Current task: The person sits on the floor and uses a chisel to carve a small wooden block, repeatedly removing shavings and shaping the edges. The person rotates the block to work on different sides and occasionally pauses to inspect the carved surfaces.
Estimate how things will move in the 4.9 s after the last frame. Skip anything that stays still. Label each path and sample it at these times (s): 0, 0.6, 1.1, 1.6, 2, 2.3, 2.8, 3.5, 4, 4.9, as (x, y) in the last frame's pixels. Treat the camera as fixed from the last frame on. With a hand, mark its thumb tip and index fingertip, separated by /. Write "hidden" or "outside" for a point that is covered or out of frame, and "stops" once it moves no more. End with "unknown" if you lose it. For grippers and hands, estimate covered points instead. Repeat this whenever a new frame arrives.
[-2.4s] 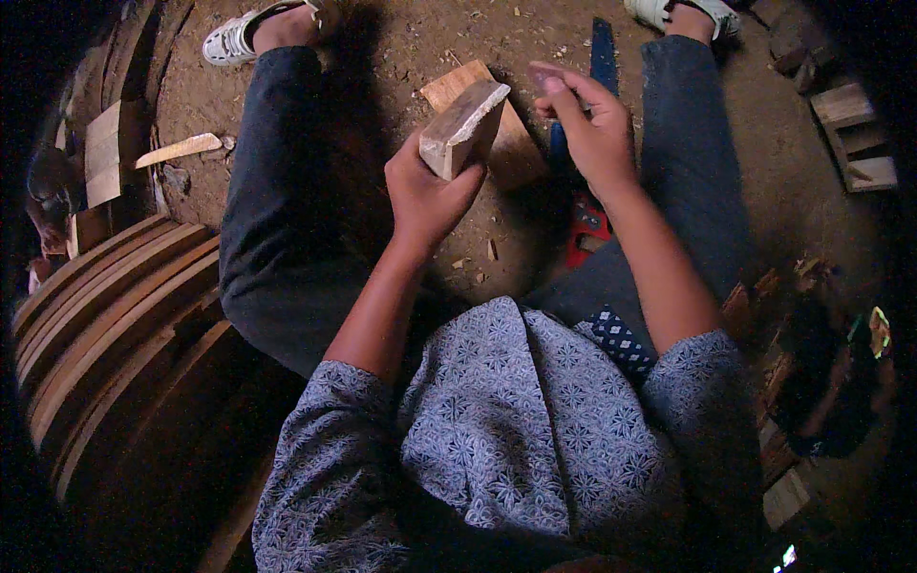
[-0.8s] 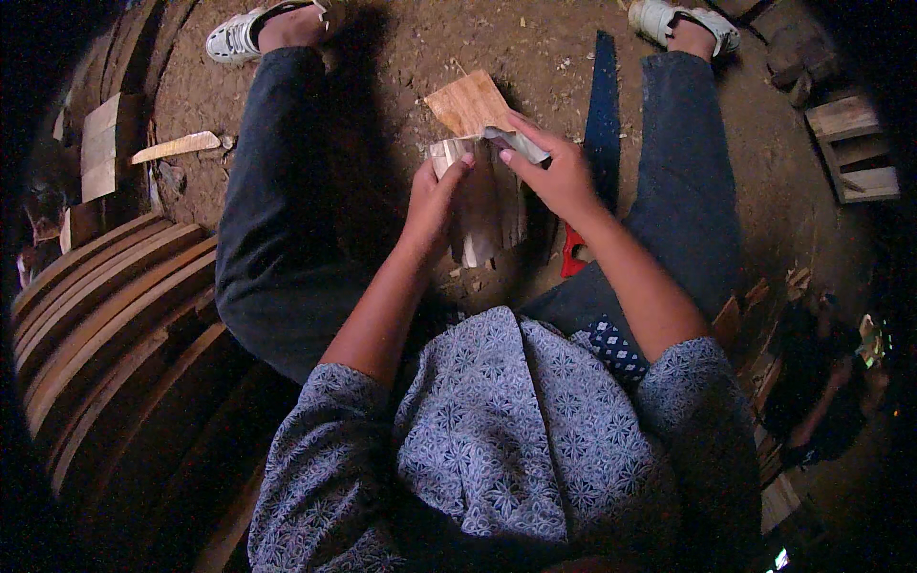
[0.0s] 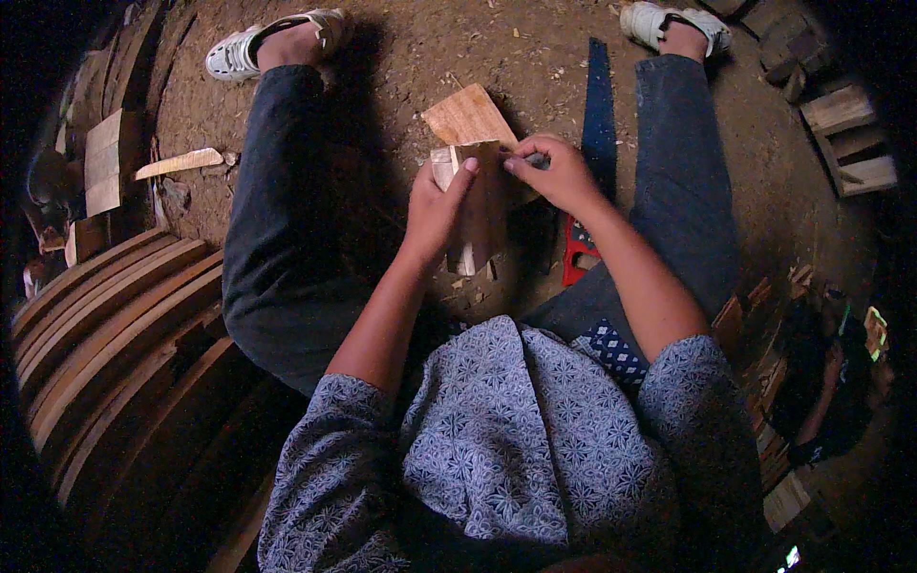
small wooden block: (476, 203) (474, 203) (478, 203) (477, 204) (478, 207) (476, 209) (474, 210) (451, 207) (453, 207) (437, 209)
folded piece of sandpaper: (524, 159) (521, 146) (515, 148) (517, 151) (499, 147) hidden hidden hidden hidden hidden
left hand: (473, 160)/(466, 162) (460, 161)/(454, 161) (472, 166)/(463, 165) (470, 167)/(462, 164) (472, 167)/(464, 165) (468, 161)/(459, 160) (462, 164)/(461, 163) (431, 159)/(431, 161) (431, 156)/(428, 155) (397, 154)/(420, 152)
right hand: (511, 161)/(523, 150) (515, 145)/(512, 134) (513, 145)/(505, 127) (509, 147)/(501, 131) (499, 150)/(486, 127) (494, 164)/(474, 133) (492, 174)/(471, 137) (473, 152)/(469, 130) (474, 153)/(469, 133) (421, 172)/(408, 145)

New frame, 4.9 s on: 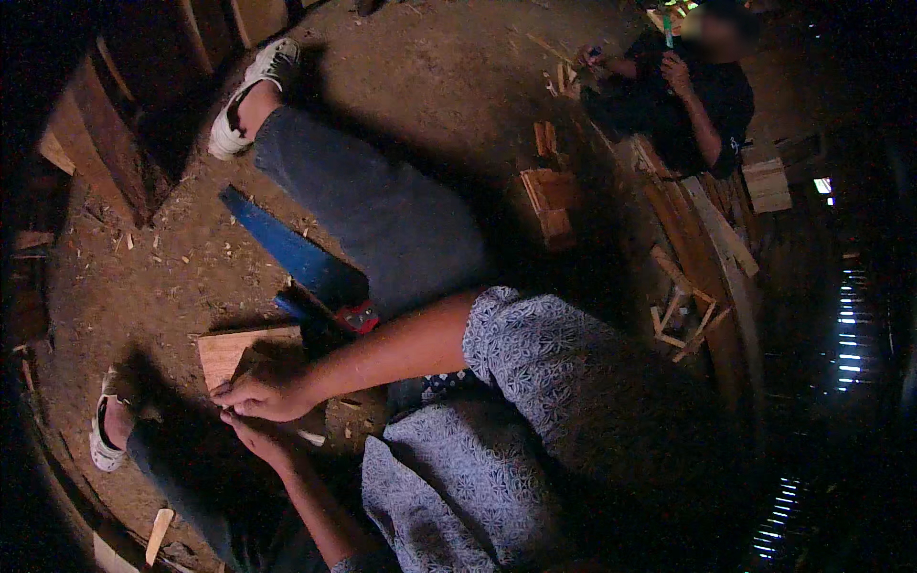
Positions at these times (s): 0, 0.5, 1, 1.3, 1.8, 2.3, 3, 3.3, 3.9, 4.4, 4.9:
small wooden block: (279, 408) (281, 402) (279, 406) (283, 395) (285, 395) (269, 403) (263, 385) (257, 387) (249, 379) (223, 396) (255, 405)
folded piece of sandpaper: hidden hidden hidden hidden hidden hidden hidden (205, 341) (211, 338) (230, 354) (253, 372)
left hand: (221, 413)/(235, 388) (226, 407)/(242, 384) (223, 405)/(239, 382) (225, 398)/(242, 376) (231, 400)/(248, 375) (250, 393)/(248, 391) (203, 393)/(225, 357) (203, 400)/(225, 360) (217, 396)/(221, 362) (233, 408)/(222, 381) (247, 427)/(245, 389)
right hand: (242, 406)/(221, 399) (247, 363)/(228, 358) (260, 377)/(228, 371) (266, 356)/(242, 349) (266, 353)/(238, 352) (255, 337)/(217, 341) (231, 356)/(212, 341) (234, 368)/(208, 354) (235, 366)/(215, 340) (255, 410)/(248, 397) (259, 369)/(243, 371)

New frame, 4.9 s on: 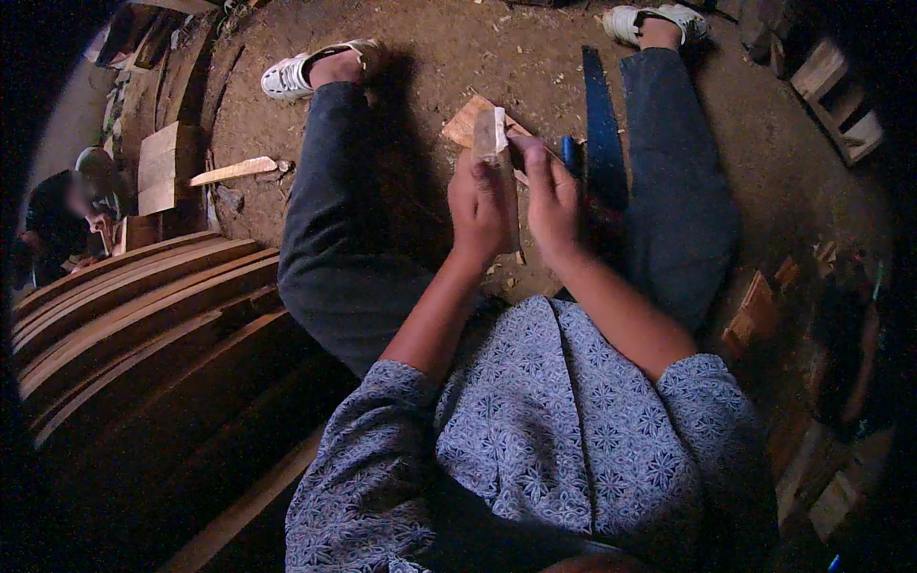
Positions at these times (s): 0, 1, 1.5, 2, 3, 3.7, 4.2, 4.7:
small wooden block: (496, 165) (482, 159) (491, 161) (489, 159) (483, 157) (445, 168) (444, 164) (470, 164)
folded piece of sandpaper: (524, 146) (561, 151) (553, 156) (543, 141) (508, 128) hidden hidden hidden
left hand: (481, 164)/(492, 151) (500, 180)/(477, 151) (505, 186)/(493, 166) (500, 179)/(487, 162) (490, 172)/(476, 153) (441, 173)/(426, 157) (443, 171)/(424, 152) (487, 181)/(465, 155)
right hand: (537, 149)/(512, 139) (544, 137)/(559, 121) (543, 139)/(539, 124) (536, 140)/(532, 124) (514, 138)/(504, 119) (481, 153)/(470, 128) (474, 154)/(460, 128) (496, 157)/(469, 137)

